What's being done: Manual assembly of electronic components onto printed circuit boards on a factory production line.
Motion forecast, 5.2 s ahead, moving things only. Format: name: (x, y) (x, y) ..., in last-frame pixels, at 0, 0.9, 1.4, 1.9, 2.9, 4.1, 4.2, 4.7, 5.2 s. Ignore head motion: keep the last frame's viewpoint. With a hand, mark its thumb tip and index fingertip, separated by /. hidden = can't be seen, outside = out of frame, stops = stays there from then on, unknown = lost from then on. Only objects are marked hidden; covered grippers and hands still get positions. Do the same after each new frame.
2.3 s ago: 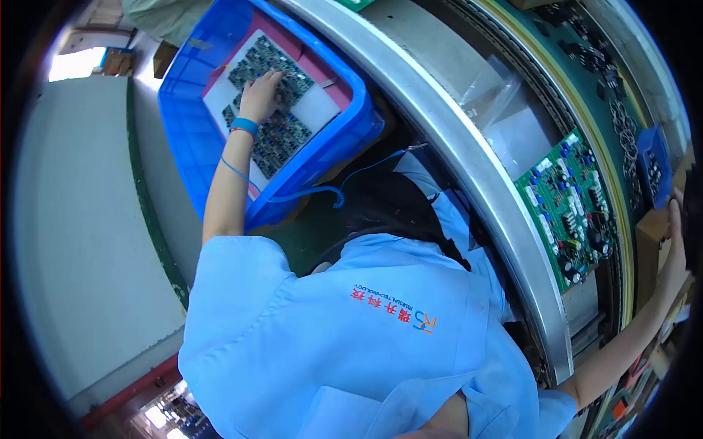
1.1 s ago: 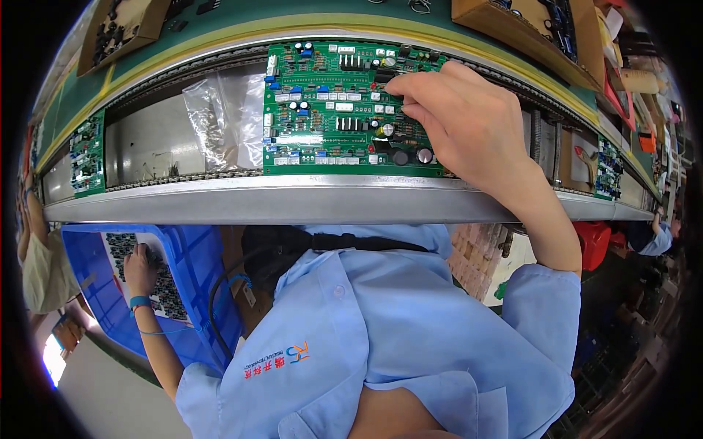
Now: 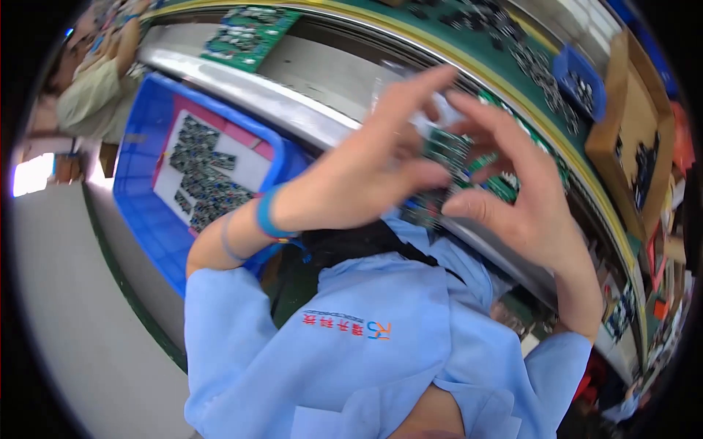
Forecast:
large green circuit board: (507, 154) (507, 154) (507, 154) (507, 154) (507, 154) (507, 154) (509, 169) (581, 240) (606, 276)
small dark circuit module: (442, 170) (572, 97) (510, 120) (506, 124) (518, 138) stops
small dark circuit module: hidden (216, 166) (191, 106) (261, 94) (496, 178) (482, 176) stops
left hand: (428, 179)/(443, 74) (212, 170)/(219, 155) (186, 107)/(191, 105) (249, 102)/(243, 79) (484, 166)/(509, 170) (247, 13)/outside (221, 15)/(219, 4) (171, 34)/(166, 42) (181, 30)/(179, 33)
right hand: (452, 203)/(452, 100) (580, 99)/(581, 81) (534, 137)/(533, 123) (532, 143)/(529, 133) (578, 170)/(588, 151) (417, 182)/(415, 143) (417, 180)/(416, 143) (524, 243)/(530, 231) (571, 273)/(571, 272)

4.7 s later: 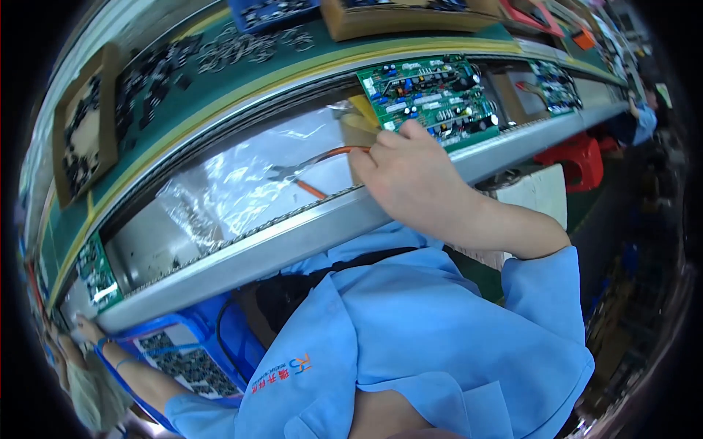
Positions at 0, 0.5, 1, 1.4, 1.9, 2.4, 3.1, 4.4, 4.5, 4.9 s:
large green circuit board: (428, 101) (493, 87) (514, 83) (531, 84) (558, 84) (541, 72) stops
large green circuit board: (97, 272) (93, 277) (113, 258) (181, 212) (284, 173) stops
left hand: (73, 313)/(77, 319) (74, 307)/(76, 307) (85, 287)/(94, 291) (123, 251)/(134, 266) (191, 167)/(176, 192) (274, 58)/(261, 58) (231, 63)/(236, 50) (310, 99)/(303, 95) (309, 101)/(301, 98) (308, 104)/(301, 103)
right hand: (377, 178)/(370, 163) (459, 128)/(458, 128) (492, 115)/(489, 114) (517, 110)/(508, 93) (546, 98)/(539, 89) (337, 56)/(318, 46) (277, 46)/(279, 37) (402, 77)/(404, 67) (400, 78)/(402, 69) (394, 83)/(396, 73)

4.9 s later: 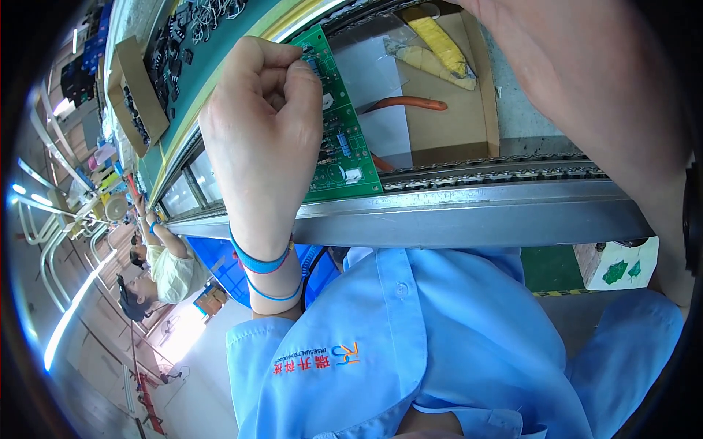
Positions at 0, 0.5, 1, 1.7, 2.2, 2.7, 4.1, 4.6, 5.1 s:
bent metal jumper wire: hidden hidden hidden (308, 120) (233, 78) (272, 45) (331, 62) (311, 74) (305, 66)
left hand: (299, 63)/(294, 62) (311, 69)/(298, 62) (313, 70)/(308, 53) (323, 97)/(326, 88) (256, 97)/(237, 84) (239, 92)/(219, 50) unknown
right hand: (464, 8)/outside (453, 14)/outside (443, 11)/outside (299, 64)/(314, 43) (256, 57)/(312, 62) (284, 20)/(348, 40) (342, 46)/(389, 55) (323, 59)/(357, 72) (316, 51)/(351, 57)

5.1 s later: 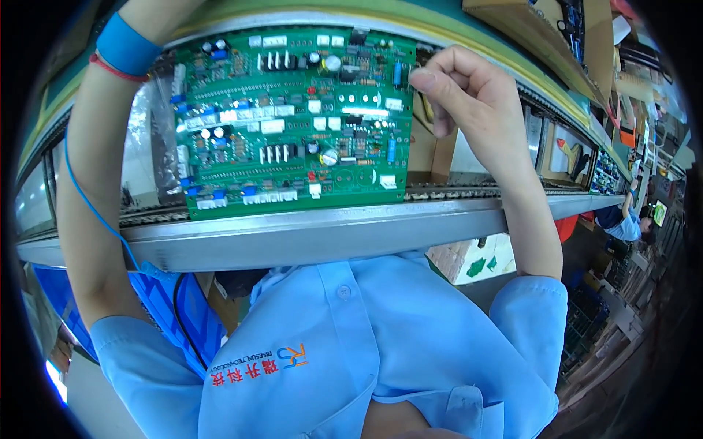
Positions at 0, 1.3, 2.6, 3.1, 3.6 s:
right hand: (416, 69)/(420, 87) outside (417, 154)/(421, 160) (418, 156)/(430, 164) (412, 157)/(426, 159)

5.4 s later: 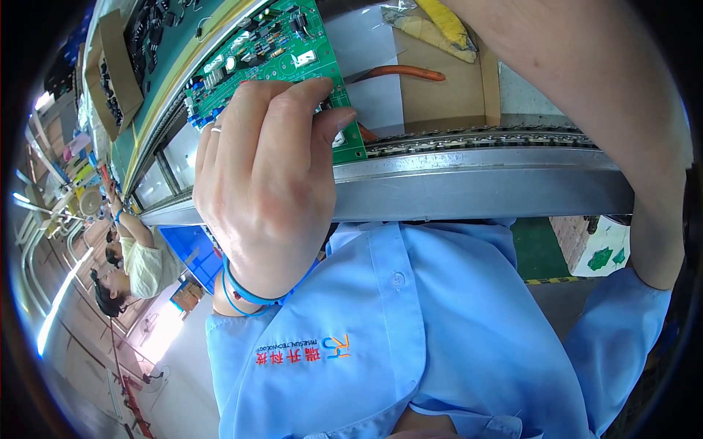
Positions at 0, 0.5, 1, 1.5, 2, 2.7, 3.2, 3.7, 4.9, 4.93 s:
left hand: (297, 116)/(283, 101) (328, 125)/(309, 101) (309, 132)/(315, 110) (328, 192)/(323, 174) (339, 189)/(332, 170) unknown
right hand: (661, 225)/(661, 227) (481, 146)/(513, 151) (494, 146)/(518, 143) (352, 110)/(376, 95) (359, 97)/(393, 96) (353, 93)/(394, 107) (365, 100)/(403, 115) outside unknown

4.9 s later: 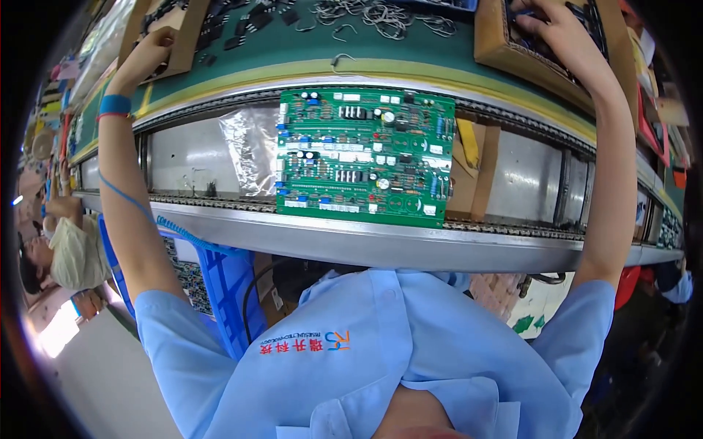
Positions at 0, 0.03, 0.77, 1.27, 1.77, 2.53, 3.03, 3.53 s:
black cylindrical inductor: hidden hidden (383, 132) (399, 139) (408, 145) (393, 147) stops
blue and black capacitors: hidden hidden (541, 105) (534, 124) (524, 127) (476, 142) (438, 139) (423, 142)
left hand: (175, 45)/(183, 38) (177, 45)/(184, 38) (366, 138)/(389, 120) (370, 143)/(395, 125) (374, 152)/(402, 137) (158, 37)/(156, 29) (166, 40)/(171, 30) (155, 67)/(172, 44)
right hand: (523, 19)/(521, 14) (523, 19)/(521, 13) (544, 105)/(533, 93) (424, 19)/(414, 23) (386, 34)/(387, 37) (488, 136)/(466, 125) (442, 153)/(430, 129) (437, 144)/(422, 132)

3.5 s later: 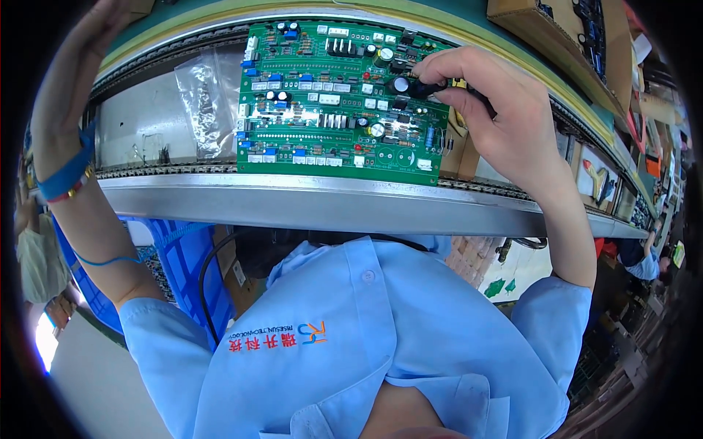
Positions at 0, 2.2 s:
blue and black capacitors: (428, 87) (405, 82)

